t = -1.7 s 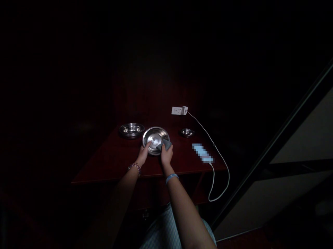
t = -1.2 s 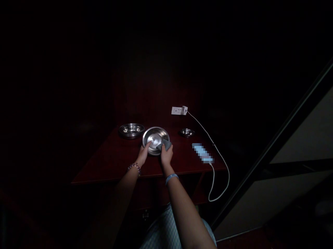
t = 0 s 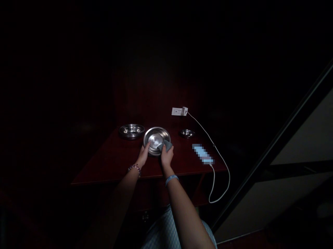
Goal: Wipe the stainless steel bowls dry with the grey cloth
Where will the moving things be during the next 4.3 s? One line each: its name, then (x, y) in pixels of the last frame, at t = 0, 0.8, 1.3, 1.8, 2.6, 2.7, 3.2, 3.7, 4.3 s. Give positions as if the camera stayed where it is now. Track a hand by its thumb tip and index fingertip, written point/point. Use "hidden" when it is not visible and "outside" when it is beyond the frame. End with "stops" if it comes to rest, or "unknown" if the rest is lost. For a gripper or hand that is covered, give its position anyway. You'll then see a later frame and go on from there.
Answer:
left hand: (150, 141)/(151, 139) (152, 141)/(152, 139) (152, 143)/(151, 139) (152, 143)/(151, 141) (153, 142)/(153, 139) (156, 144)/(155, 141) (154, 147)/(154, 143) (148, 140)/(147, 136) (148, 139)/(148, 136)

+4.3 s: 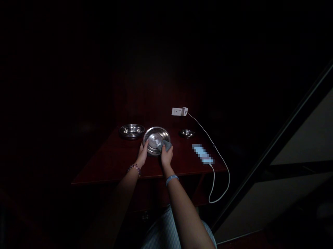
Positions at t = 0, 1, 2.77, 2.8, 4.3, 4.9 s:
left hand: (148, 139)/(148, 136) (149, 141)/(149, 138) (150, 141)/(150, 141) (150, 141)/(150, 141) (151, 146)/(150, 142) (151, 142)/(151, 142)

